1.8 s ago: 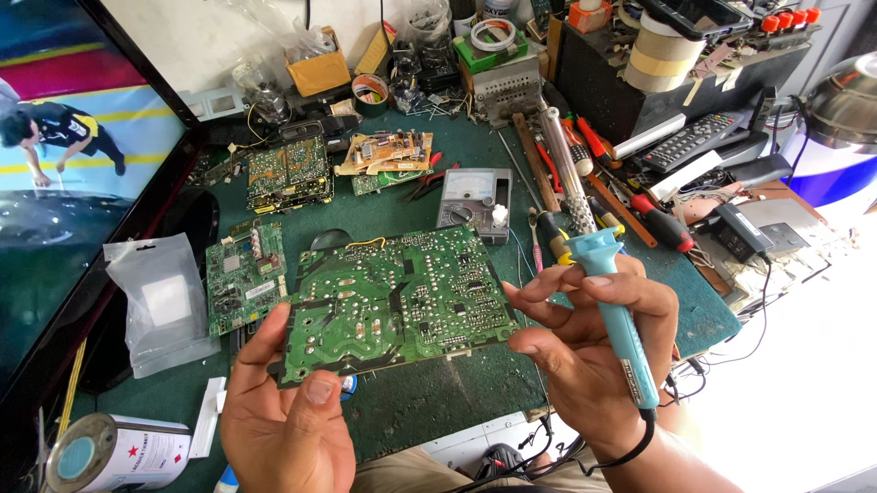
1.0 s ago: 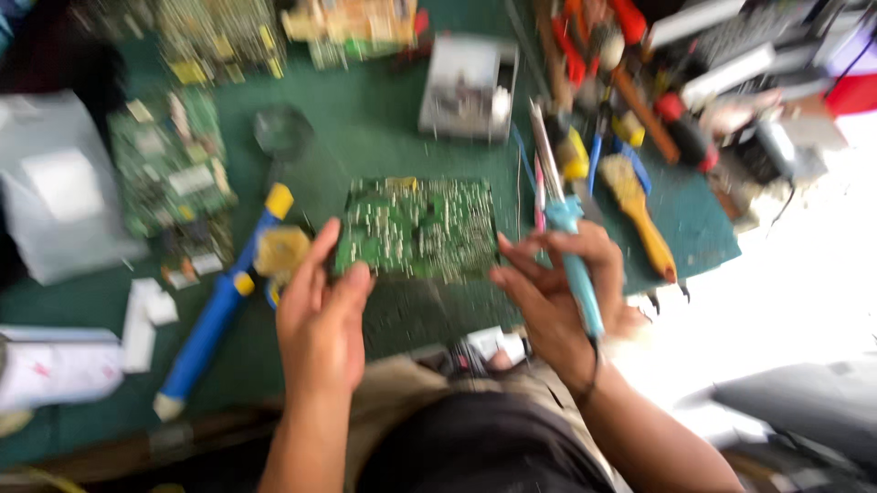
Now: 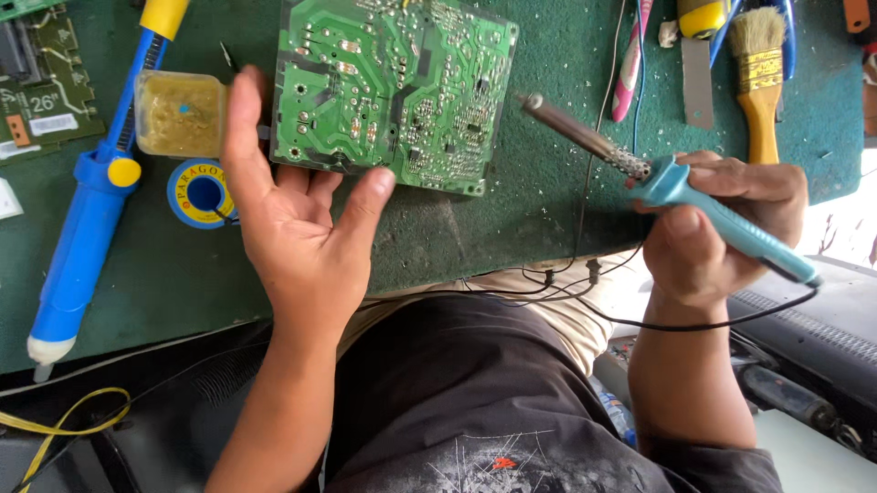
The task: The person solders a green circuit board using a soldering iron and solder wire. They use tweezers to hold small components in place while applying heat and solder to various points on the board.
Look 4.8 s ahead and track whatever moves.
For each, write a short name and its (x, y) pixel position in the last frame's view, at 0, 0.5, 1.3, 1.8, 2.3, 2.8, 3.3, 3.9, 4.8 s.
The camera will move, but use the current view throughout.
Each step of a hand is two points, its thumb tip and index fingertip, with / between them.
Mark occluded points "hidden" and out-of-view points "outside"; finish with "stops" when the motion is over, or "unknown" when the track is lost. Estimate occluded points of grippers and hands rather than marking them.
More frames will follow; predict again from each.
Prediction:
green circuit board with yellow wire: (393, 93) (392, 89) (394, 93) (394, 95) (395, 95) (396, 95) (396, 94) (398, 92) (407, 111)
light blue soldering iron: (666, 183) (660, 173) (644, 181) (637, 182) (634, 183) (633, 183) (633, 185) (632, 183) (699, 165)
left hand: (380, 174)/(247, 90) (381, 165)/(268, 92) (382, 165)/(269, 91) (383, 166)/(268, 92) (382, 164)/(269, 92) (382, 163)/(271, 93) (382, 164)/(270, 90) (383, 164)/(272, 91) (282, 233)/(174, 184)
right hand: (685, 207)/(711, 185) (688, 179)/(712, 169) (667, 197)/(691, 179) (660, 198)/(688, 181) (655, 197)/(680, 181) (656, 194)/(676, 180) (656, 198)/(679, 182) (655, 195)/(677, 181) (730, 190)/(746, 170)

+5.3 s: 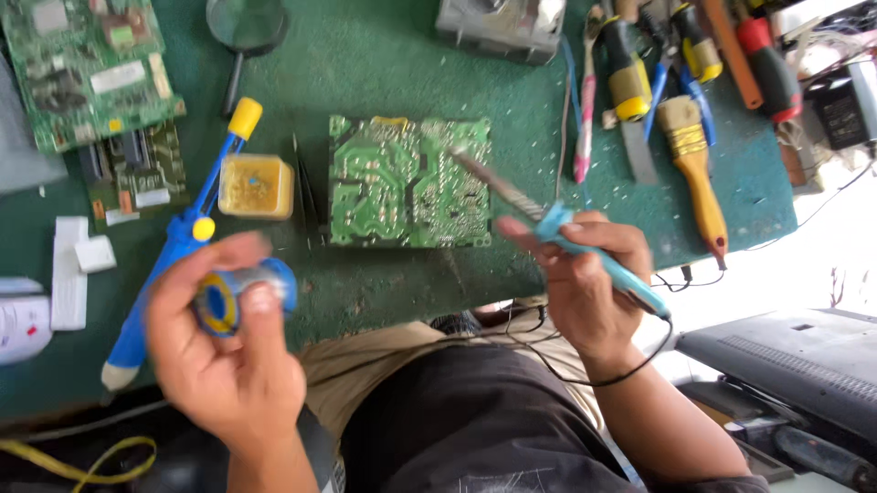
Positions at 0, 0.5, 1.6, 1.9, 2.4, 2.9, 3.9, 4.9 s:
light blue soldering iron: (555, 225) (560, 264) (634, 224) (624, 229) (617, 230) stops
blue and yellow solder wire spool: (244, 297) (453, 318) (453, 229) (452, 225) stops
left hand: (253, 289)/(213, 260) (494, 320)/(480, 290) (447, 200)/(461, 189) (439, 187)/(462, 189) (434, 192)/(462, 188) stops
right hand: (587, 263)/(570, 243) (519, 351)/(561, 309) (656, 235)/(675, 218) (643, 241)/(648, 223) (637, 242)/(639, 224) stops

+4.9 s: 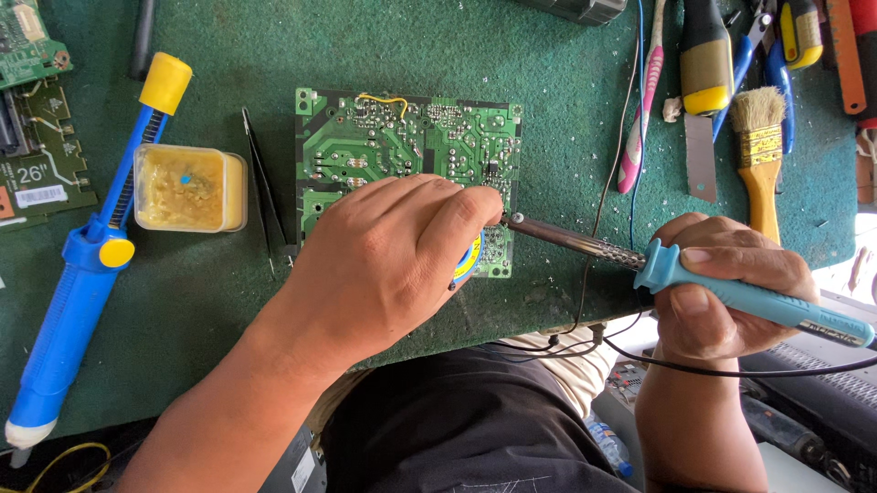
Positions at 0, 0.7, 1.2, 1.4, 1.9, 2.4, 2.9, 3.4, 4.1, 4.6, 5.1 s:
green circuit board with yellow wire: (407, 167) (407, 167) (407, 167) (407, 167) (407, 167) (407, 167) (407, 167) (407, 167) (413, 189) (384, 229) (389, 240)
light blue soldering iron: (660, 267) (660, 266) (660, 267) (659, 266) (660, 267) (681, 270) (772, 323) (802, 354) (648, 346) (766, 323) (765, 309)
blue and yellow solder wire spool: (466, 256) (466, 256) (470, 256) (471, 256) (469, 255) (467, 256) (305, 255) (158, 277) stops
left hand: (436, 216)/(481, 220) (441, 213)/(484, 215) (453, 203)/(486, 217) (448, 204)/(488, 215) (441, 211)/(486, 213) (444, 216)/(486, 216) (361, 232)/(320, 206) (233, 301)/(190, 295) (355, 311)/(279, 287) (322, 330)/(217, 301) (329, 338)/(214, 305)
right hand: (688, 284)/(691, 261) (688, 288)/(697, 262) (689, 289)/(696, 263) (689, 286)/(692, 262) (687, 287)/(696, 262) (715, 290)/(725, 268) (857, 381)/(823, 360) (862, 385)/(855, 355) (666, 395)/(666, 386) (821, 373)/(822, 335) (799, 364)/(820, 318)

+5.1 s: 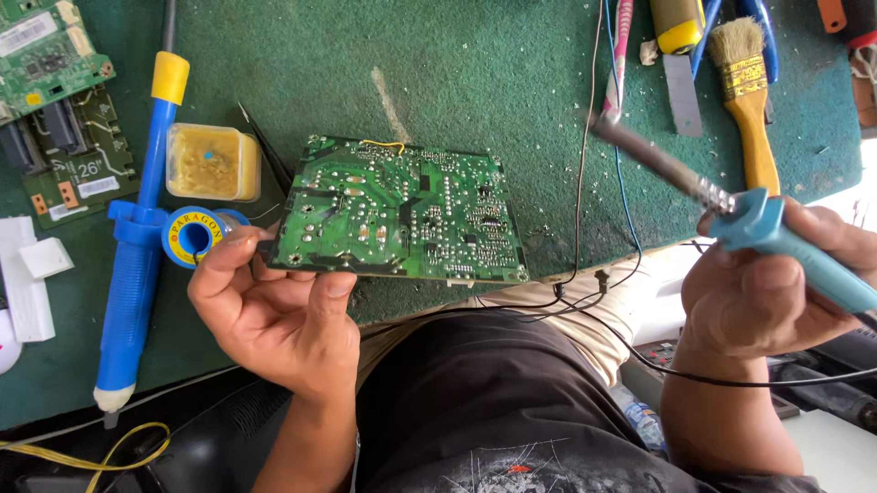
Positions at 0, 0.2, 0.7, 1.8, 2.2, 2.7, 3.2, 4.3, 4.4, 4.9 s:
green circuit board with yellow wire: (397, 212) (398, 214) (393, 223) (386, 194) (386, 194) (384, 192) (384, 193) (397, 176) (400, 174) (408, 174)
light blue soldering iron: (750, 223) (734, 224) (733, 225) (610, 301) (590, 307) (582, 307) (579, 307) (717, 285) (731, 259) (610, 199)
left hand: (339, 276)/(241, 252) (336, 279)/(241, 253) (332, 286)/(241, 257) (308, 259)/(237, 214) (304, 249)/(233, 207) (303, 245)/(236, 206) (303, 245)/(235, 206) (312, 250)/(244, 194) (312, 249)/(244, 193) (297, 256)/(231, 178)
right hand: (783, 267)/(806, 225) (779, 263)/(793, 231) (778, 257)/(783, 228) (638, 318)/(647, 303) (622, 330)/(614, 311) (606, 330)/(605, 311) (605, 330)/(603, 311) (766, 316)/(756, 287) (760, 284)/(771, 270) (541, 244)/(595, 248)

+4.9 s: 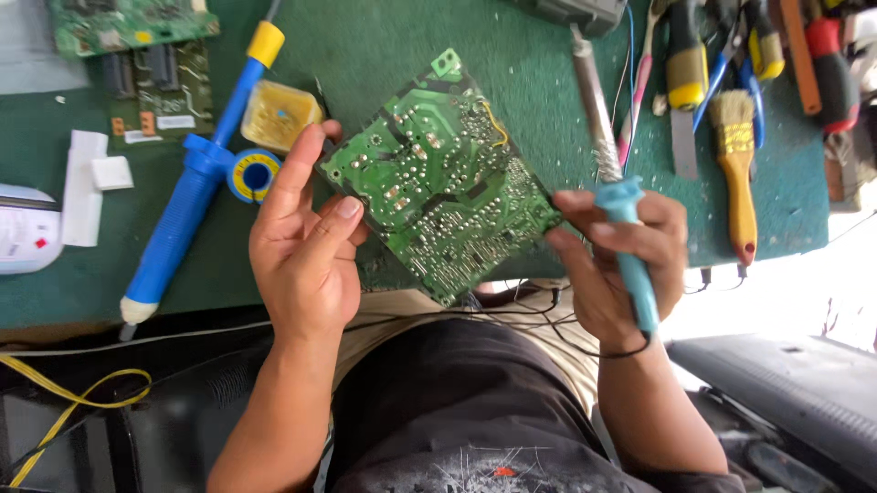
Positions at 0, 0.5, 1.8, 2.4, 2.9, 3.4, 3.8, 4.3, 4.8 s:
green circuit board with yellow wire: (438, 178) (570, 42) hidden hidden hidden hidden hidden hidden hidden
light blue soldering iron: (619, 203) outside hidden hidden hidden hidden hidden hidden hidden
left hand: (355, 203)/(316, 131) (323, 31)/outside unknown
right hand: (555, 237)/(604, 237) (747, 164)/outside unknown

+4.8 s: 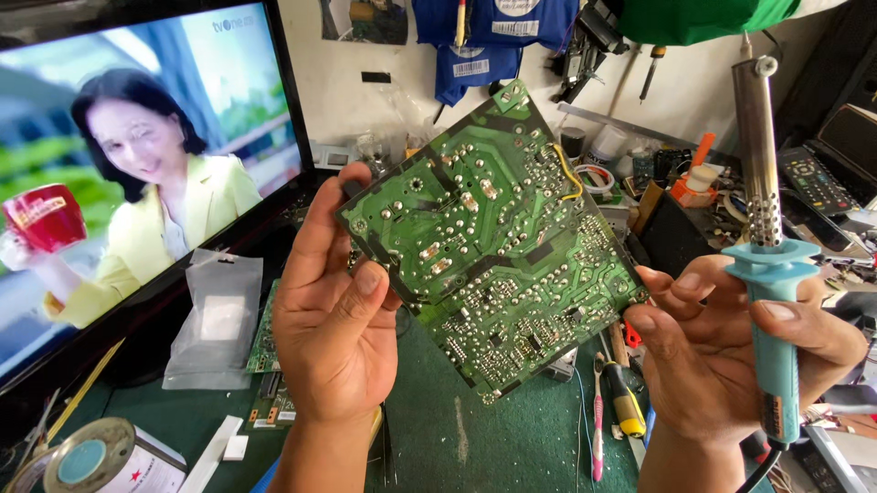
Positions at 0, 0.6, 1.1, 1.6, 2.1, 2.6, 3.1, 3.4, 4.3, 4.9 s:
green circuit board with yellow wire: (493, 240) (483, 233) (481, 233) (481, 240) (474, 247) (491, 425) (496, 474) (501, 465) stops
light blue soldering iron: (771, 267) (735, 256) (736, 262) (753, 276) (744, 275) outside outside outside outside outside
left hand: (375, 274)/(340, 185) (366, 267)/(334, 179) (363, 269)/(333, 179) (359, 281)/(326, 188) (355, 284)/(319, 192) (421, 422)/(408, 372) outside/(446, 444) outside/(447, 443) outside/(443, 443) outside/(442, 442)
right hand: (647, 305)/(772, 318) (620, 296)/(740, 301) (624, 307)/(739, 312) (628, 317)/(753, 325) (634, 318)/(748, 326) outside outside outside outside outside

